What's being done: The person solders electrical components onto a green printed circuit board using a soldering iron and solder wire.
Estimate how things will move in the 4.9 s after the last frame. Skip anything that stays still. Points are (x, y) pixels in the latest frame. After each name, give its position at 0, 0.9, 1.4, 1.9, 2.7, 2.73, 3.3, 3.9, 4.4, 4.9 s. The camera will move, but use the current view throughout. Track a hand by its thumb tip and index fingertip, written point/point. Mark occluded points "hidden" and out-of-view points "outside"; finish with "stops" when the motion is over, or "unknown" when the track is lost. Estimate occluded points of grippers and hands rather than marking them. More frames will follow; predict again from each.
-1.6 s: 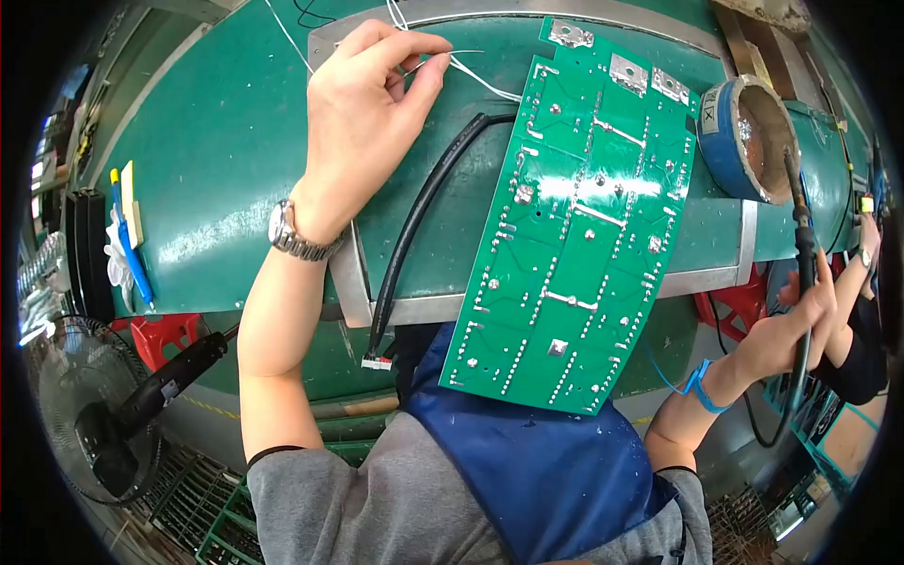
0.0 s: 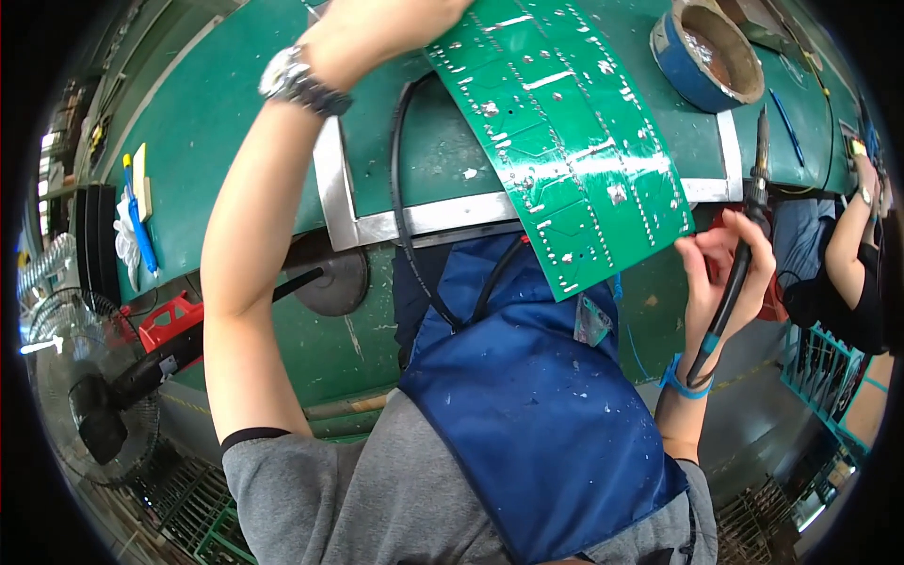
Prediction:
green circuit board with cables: (565, 141) (512, 74) (513, 98) (498, 142) (522, 149) (522, 153) (515, 174) (518, 172) stops
soldering iron: (751, 226) (788, 138) (760, 134) (751, 160) (765, 166) (764, 167) (764, 181) (766, 179) (767, 182) (759, 184)
left hand: outside (323, 50)/(324, 33) (315, 159)/(305, 149) (316, 187)/(304, 162) (399, 259)/(339, 107) (395, 247)/(353, 100) (359, 252)/(363, 130) (371, 258)/(379, 134) (364, 257)/(392, 138) (352, 252)/(377, 134)
right hand: (672, 247)/(734, 219) (720, 165)/(780, 132) (695, 149)/(750, 129) (685, 196)/(738, 163) (696, 193)/(753, 161) (696, 195)/(754, 162) (706, 224)/(758, 185) (717, 222)/(762, 184) (715, 218)/(763, 178) (699, 211)/(751, 169)

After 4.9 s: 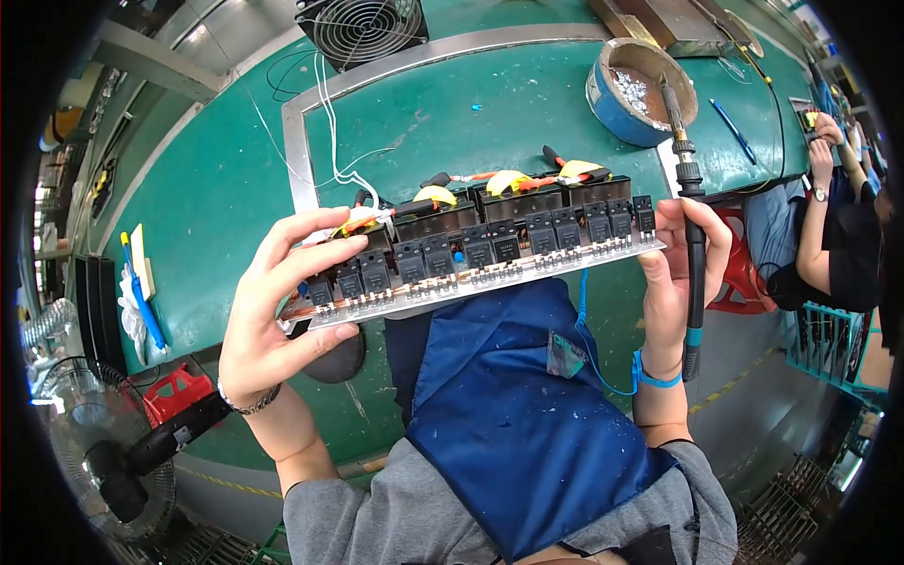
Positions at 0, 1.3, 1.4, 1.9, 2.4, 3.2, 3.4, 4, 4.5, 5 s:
green circuit board with cables: (480, 243) (468, 242) (470, 244) (470, 248) (463, 205) (513, 101) (479, 101) (500, 172) (508, 216) (513, 232)
soldering iron: (692, 212) (690, 209) (688, 211) (687, 209) (691, 193) (726, 185) (772, 198) (723, 267) (726, 230) (729, 215)
left hand: (351, 335)/(358, 242) (312, 292)/(315, 271) (312, 290)/(314, 270) (306, 285)/(306, 263) (297, 267)/(290, 251) outside (697, 150)/(686, 138) (712, 216)/(717, 196) (518, 296)/(574, 260) (385, 172)/(398, 113)
right hand: (636, 253)/(685, 199) (641, 253)/(684, 191) (637, 255)/(684, 194) (626, 256)/(681, 197) (629, 219)/(682, 179) (727, 199)/(719, 158) (770, 218)/(762, 180) (725, 227)/(726, 197) (718, 253)/(719, 216) (725, 257)/(720, 219)

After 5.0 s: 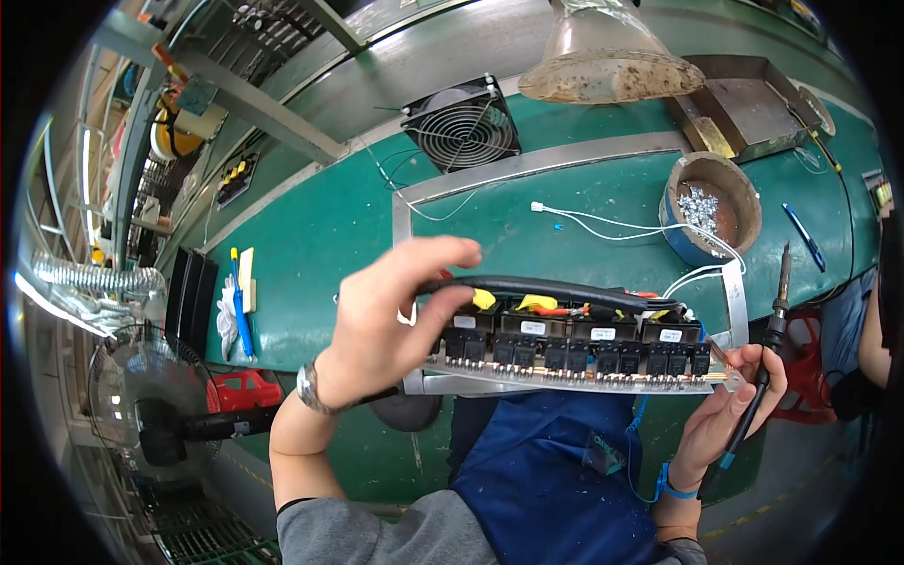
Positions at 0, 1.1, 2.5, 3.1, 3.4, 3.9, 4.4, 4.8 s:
green circuit board with cables: (572, 346) (574, 334) (571, 319) (574, 332) (578, 331) (586, 341) (582, 344) (572, 339)
soldering iron: (771, 346) (775, 336) (784, 313) (782, 310) (784, 316) (783, 328) (782, 329) (776, 332)
left hand: (463, 295)/(474, 254) (456, 251)/(483, 258) (448, 365)/(454, 311) (455, 386)/(463, 309) (467, 386)/(475, 319) (463, 393)/(473, 333) (464, 397)/(474, 330) (451, 391)/(464, 326)
right hand: (753, 392)/(766, 347) (763, 378)/(769, 338) (770, 340)/(780, 311) (767, 351)/(780, 312) (773, 350)/(783, 314) (772, 363)/(783, 326) (770, 368)/(783, 326) (761, 363)/(777, 325)

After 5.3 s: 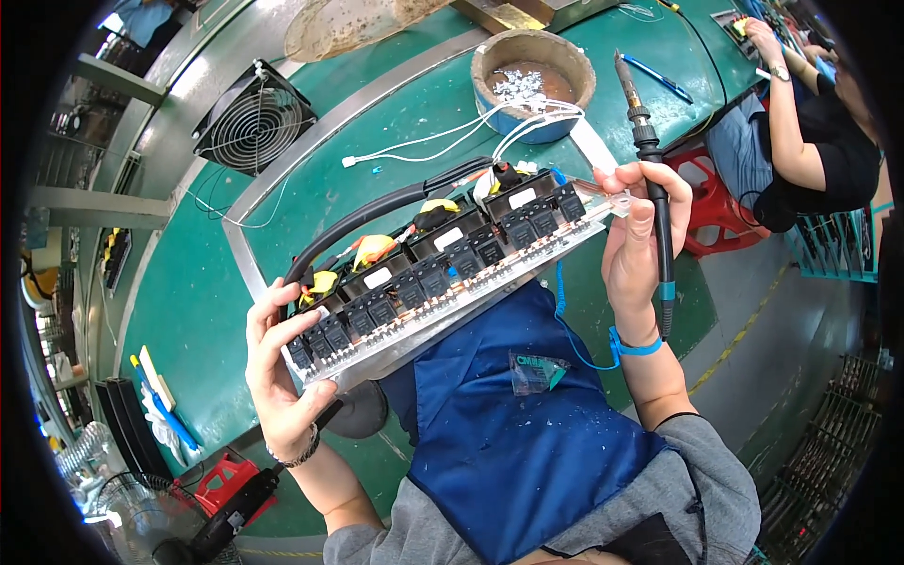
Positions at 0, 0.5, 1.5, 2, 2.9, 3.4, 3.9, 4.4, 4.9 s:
green circuit board with cables: (438, 271) (437, 270) (435, 331) (67, 305) (272, 10) stops
green circuit board with cables: (114, 254) (114, 254) (114, 254) (114, 254) (114, 254) (114, 254) (114, 254) (114, 254) (141, 193)
soldering iron: (653, 167) (647, 164) (698, 139) (575, 157) (573, 172) (574, 176) (592, 159) (611, 177) (575, 180)
left hand: (336, 390)/(311, 315) (377, 261)/(391, 190) (387, 362)/(376, 289) (84, 221)/(108, 206) (201, 22)/(212, 35) (179, 176)/(161, 188) (148, 256)/(144, 254) (155, 163)/(141, 166) (146, 194)/(135, 187)
right hand: (644, 207)/(645, 164) (637, 214)/(640, 173) (709, 260)/(674, 151) (591, 194)/(568, 163) (583, 230)/(571, 198) (585, 222)/(566, 189) (609, 190)/(588, 169) (607, 234)/(614, 184) (575, 225)/(575, 182)

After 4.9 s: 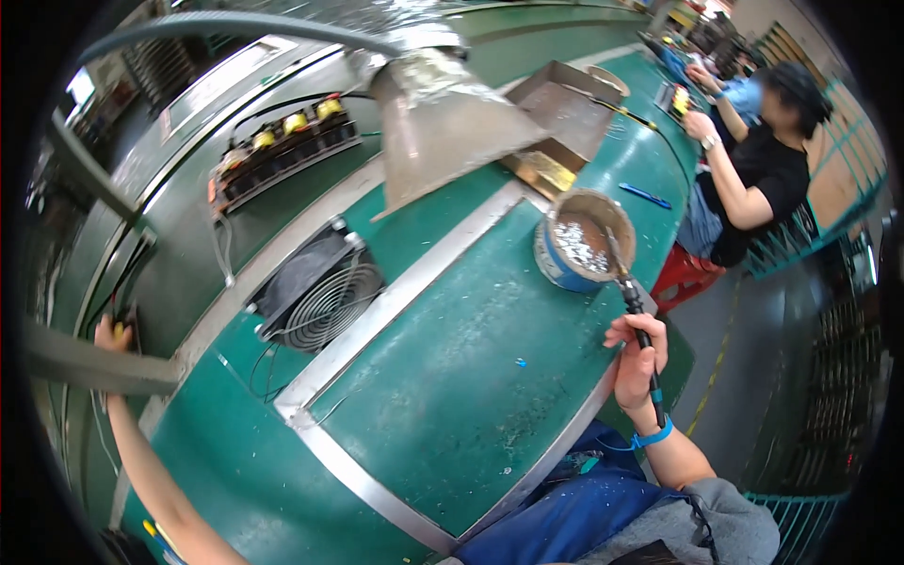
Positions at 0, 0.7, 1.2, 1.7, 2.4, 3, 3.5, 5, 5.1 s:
green circuit board with cables: (124, 332) (117, 334) (73, 449) (159, 536) (202, 531) (197, 494) (195, 493) (530, 398) (538, 380)
soldering iron: (637, 318) (636, 321) (636, 321) (635, 306) (640, 300) (626, 290) hidden (619, 285) (622, 286)
left hand: (122, 326)/(109, 315) (113, 356)/(102, 348) unknown
right hand: (651, 354)/(630, 317) (647, 359)/(621, 323) (650, 363)/(620, 329) (660, 357)/(625, 322) (663, 334)/(633, 304) (652, 321)/(626, 296) (656, 339)/(626, 310) (637, 310)/(611, 286) (645, 313)/(617, 289)

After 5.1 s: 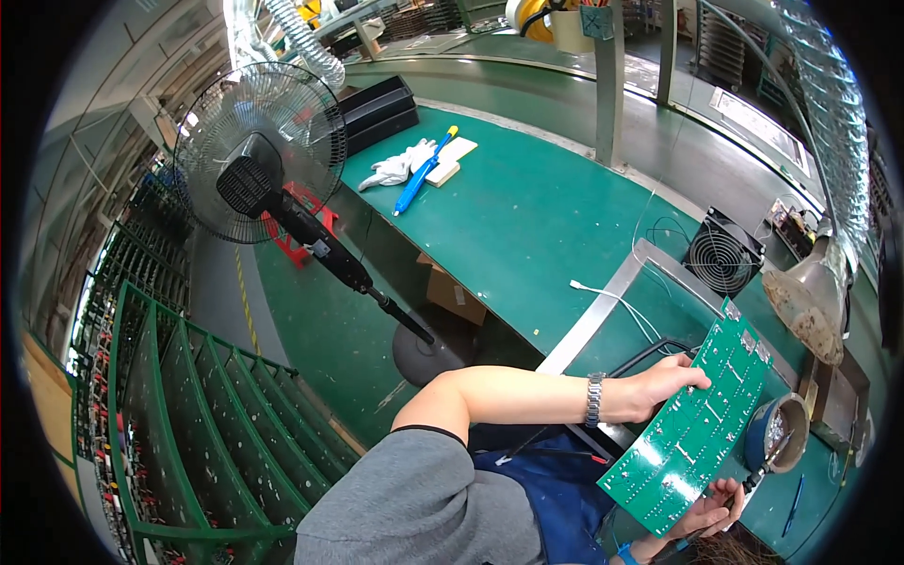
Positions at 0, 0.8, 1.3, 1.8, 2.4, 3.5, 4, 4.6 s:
soldering iron: (746, 487) (763, 474) (769, 480) (762, 456) (762, 424) (771, 494) (796, 451) (779, 445)
thin silver solder wire: (643, 261) (643, 261) (576, 229) (622, 261) (682, 309) (701, 333) (702, 324) (693, 308)
left hand: (706, 380)/(700, 373) (641, 306)/(654, 292) (626, 288)/(627, 285) (680, 431)/(686, 426) (704, 417)/(707, 412) (695, 341)/(696, 335) (691, 329)/(690, 323) (688, 315)/(685, 310)
right hand: (726, 515)/(740, 488) (758, 486)/(773, 472) (763, 498)/(772, 480) (744, 467)/(758, 449) (738, 443)/(753, 438) (772, 509)/(781, 508) (797, 477)/(794, 474) (775, 460)/(795, 464)

